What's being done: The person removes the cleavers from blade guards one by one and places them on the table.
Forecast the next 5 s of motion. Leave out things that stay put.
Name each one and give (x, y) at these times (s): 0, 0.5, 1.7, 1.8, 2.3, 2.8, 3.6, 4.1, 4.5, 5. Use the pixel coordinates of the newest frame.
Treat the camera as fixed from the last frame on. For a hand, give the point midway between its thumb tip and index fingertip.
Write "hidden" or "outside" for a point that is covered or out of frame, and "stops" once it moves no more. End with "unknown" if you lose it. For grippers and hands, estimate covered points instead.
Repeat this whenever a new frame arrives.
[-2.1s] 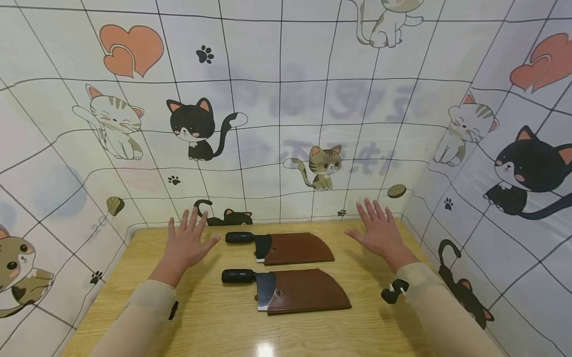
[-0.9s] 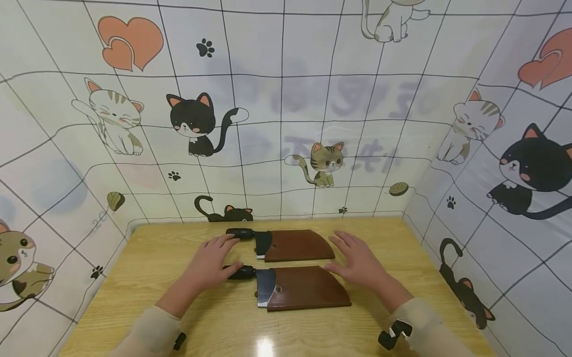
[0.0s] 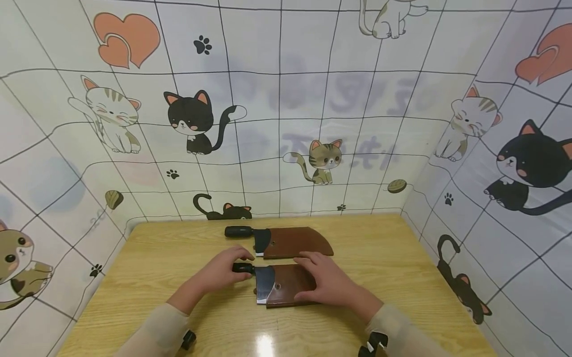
right hand: (298, 277) (288, 283) stops

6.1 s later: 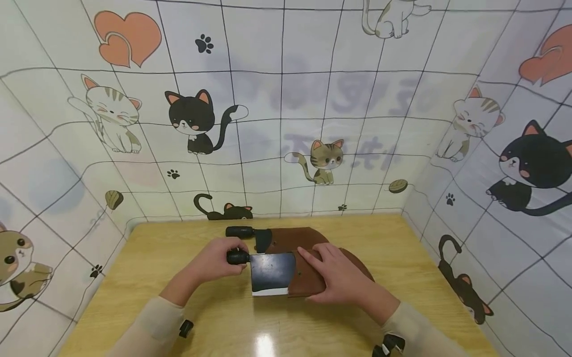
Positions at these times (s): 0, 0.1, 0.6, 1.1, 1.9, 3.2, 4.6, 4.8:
steel cleaver with black handle: (266, 272) (266, 272) (265, 276) (265, 276) (261, 278) (257, 280) (253, 280) (252, 280)
brown leather blade guard: (322, 277) (322, 277) (321, 280) (322, 281) (328, 281) (338, 280) (350, 279) (350, 279)
left hand: (248, 263) (249, 264) (249, 264) (248, 265) (244, 267) (238, 269) (231, 270) (231, 270)
right hand: (306, 275) (305, 276) (306, 280) (308, 280) (314, 281) (324, 280) (339, 279) (341, 280)

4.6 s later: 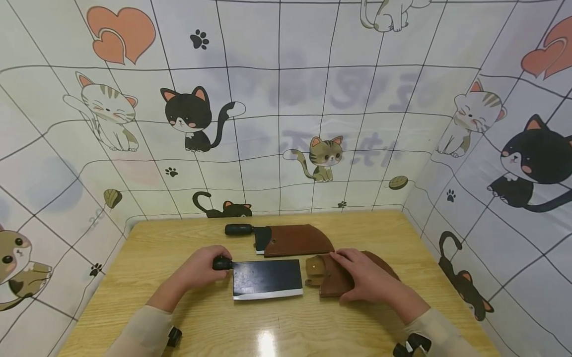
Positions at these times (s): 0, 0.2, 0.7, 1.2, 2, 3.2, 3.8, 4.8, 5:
brown leather blade guard: (349, 277) (349, 276) (352, 279) (350, 276) (349, 275) (361, 280) stops
left hand: (231, 268) (230, 267) (228, 269) (229, 269) (230, 269) (246, 240) (251, 229) (257, 230) (257, 230)
right hand: (338, 277) (340, 277) (343, 277) (342, 277) (343, 277) (311, 245) (289, 238) (272, 242) (272, 242)

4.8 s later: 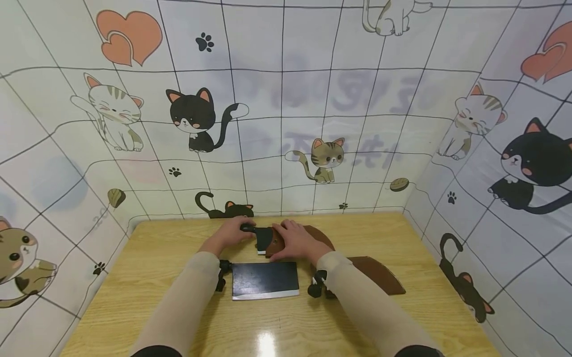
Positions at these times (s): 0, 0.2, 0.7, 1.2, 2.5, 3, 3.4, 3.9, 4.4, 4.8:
brown leather blade guard: (295, 241) (295, 241) (295, 240) (300, 235) (304, 234) (308, 234) (308, 235) (313, 235) stops
left hand: (259, 230) (259, 231) (258, 230) (258, 223) (257, 223) (252, 224) (252, 225) (251, 225) stops
right hand: (274, 242) (274, 242) (274, 240) (275, 235) (279, 234) (282, 235) (285, 237) (290, 236) stops

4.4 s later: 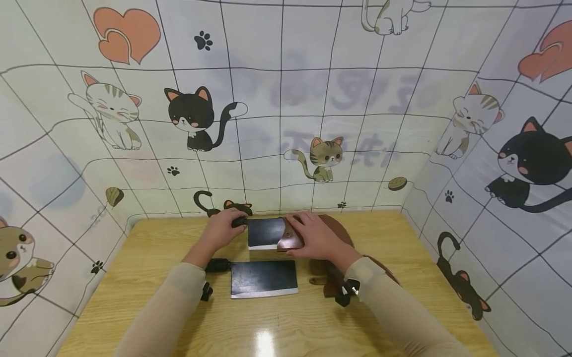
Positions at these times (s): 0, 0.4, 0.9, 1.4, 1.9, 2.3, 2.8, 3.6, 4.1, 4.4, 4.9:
steel cleaver with black handle: (261, 232) (259, 232) (258, 233) (258, 232) (255, 232) (255, 231) (254, 232) (251, 231) (247, 233) stops
brown leather blade guard: (312, 233) (315, 233) (316, 233) (320, 232) (324, 231) (327, 231) (329, 229) (335, 229) (340, 229) (343, 229) (347, 230)
left hand: (251, 222) (246, 222) (245, 222) (244, 222) (243, 222) (241, 222) (240, 223) (236, 222) (233, 223) stops
right hand: (290, 234) (293, 234) (294, 233) (297, 232) (301, 231) (304, 231) (308, 230) (313, 228) (319, 229) (323, 229) (329, 230)

